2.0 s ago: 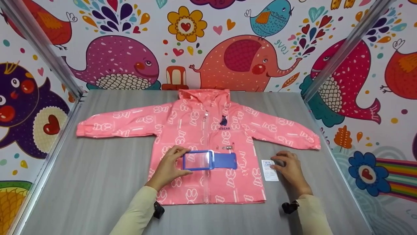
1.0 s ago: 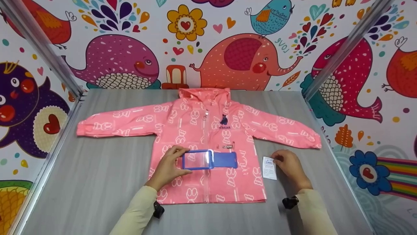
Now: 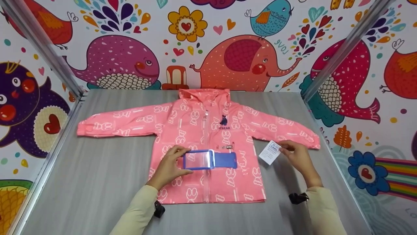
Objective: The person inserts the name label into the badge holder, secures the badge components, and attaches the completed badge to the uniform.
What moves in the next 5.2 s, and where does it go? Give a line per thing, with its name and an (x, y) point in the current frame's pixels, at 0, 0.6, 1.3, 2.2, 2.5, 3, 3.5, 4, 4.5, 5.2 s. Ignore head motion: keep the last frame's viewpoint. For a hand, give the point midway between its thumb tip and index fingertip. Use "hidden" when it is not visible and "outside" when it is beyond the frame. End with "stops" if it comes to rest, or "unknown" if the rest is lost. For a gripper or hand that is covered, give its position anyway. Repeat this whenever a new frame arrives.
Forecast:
white printed name card: (270, 153) (255, 147) (234, 147) (224, 155) (224, 155) (223, 155) (220, 155) (218, 156) (216, 157) (213, 157)
left hand: (191, 164) (194, 162) (196, 163) (196, 162) (196, 162) (196, 162) (197, 162) stops
right hand: (279, 148) (266, 147) (245, 152) (235, 158) (234, 158) (233, 159) (230, 159) (228, 160) (225, 160) (222, 161)

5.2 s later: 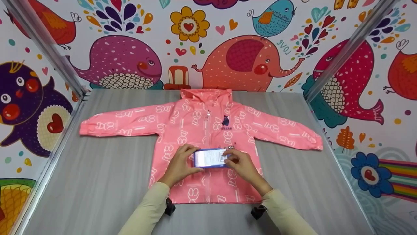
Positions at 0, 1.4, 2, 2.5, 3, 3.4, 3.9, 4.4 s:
white printed name card: (214, 157) (211, 158) (210, 158) (210, 158) (209, 158) (209, 157) (208, 157) (203, 158)
right hand: (224, 161) (221, 161) (220, 161) (221, 161) (221, 161) (221, 161) (222, 158) (231, 152)

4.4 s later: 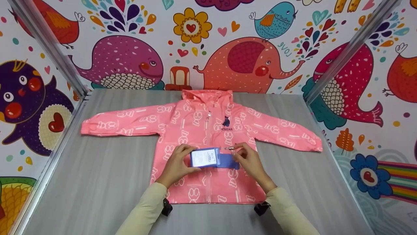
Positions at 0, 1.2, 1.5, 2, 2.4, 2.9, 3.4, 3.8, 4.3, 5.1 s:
solid blue badge back cover: (227, 161) (226, 161) (227, 161) (229, 160) (230, 154) (232, 148) (228, 153) (225, 157) stops
right hand: (232, 153) (234, 164) (234, 165) (237, 164) (239, 159) (241, 154) (237, 158) (234, 160) stops

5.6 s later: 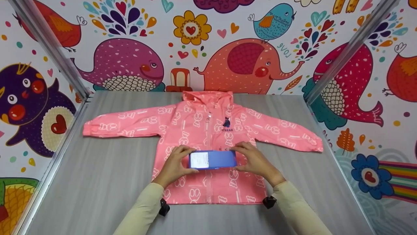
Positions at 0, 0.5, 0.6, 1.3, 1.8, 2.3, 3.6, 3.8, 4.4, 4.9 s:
solid blue badge back cover: (222, 159) (219, 159) (218, 159) (216, 159) (215, 160) (214, 160) (211, 159) stops
right hand: (232, 162) (228, 163) (228, 163) (225, 163) (227, 163) (226, 163) (223, 163) stops

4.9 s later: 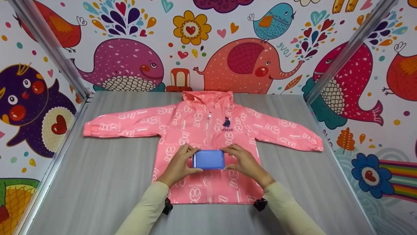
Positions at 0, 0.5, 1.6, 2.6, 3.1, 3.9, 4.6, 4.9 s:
white printed name card: (195, 160) hidden hidden hidden hidden hidden (212, 165) (213, 166)
right hand: (221, 162) (222, 162) (221, 161) (222, 157) (223, 153) (224, 155) (220, 159) (220, 159)

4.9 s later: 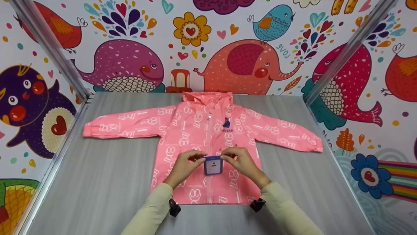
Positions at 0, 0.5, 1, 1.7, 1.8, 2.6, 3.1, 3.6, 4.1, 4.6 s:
metal badge clip with clear strap: hidden hidden (231, 150) (229, 149) (229, 149) (229, 138) (221, 136) (217, 137) (215, 139) (215, 140)
right hand: (220, 160) (223, 154) (238, 146) (232, 152) (232, 152) (229, 141) (222, 138) (217, 139) stops

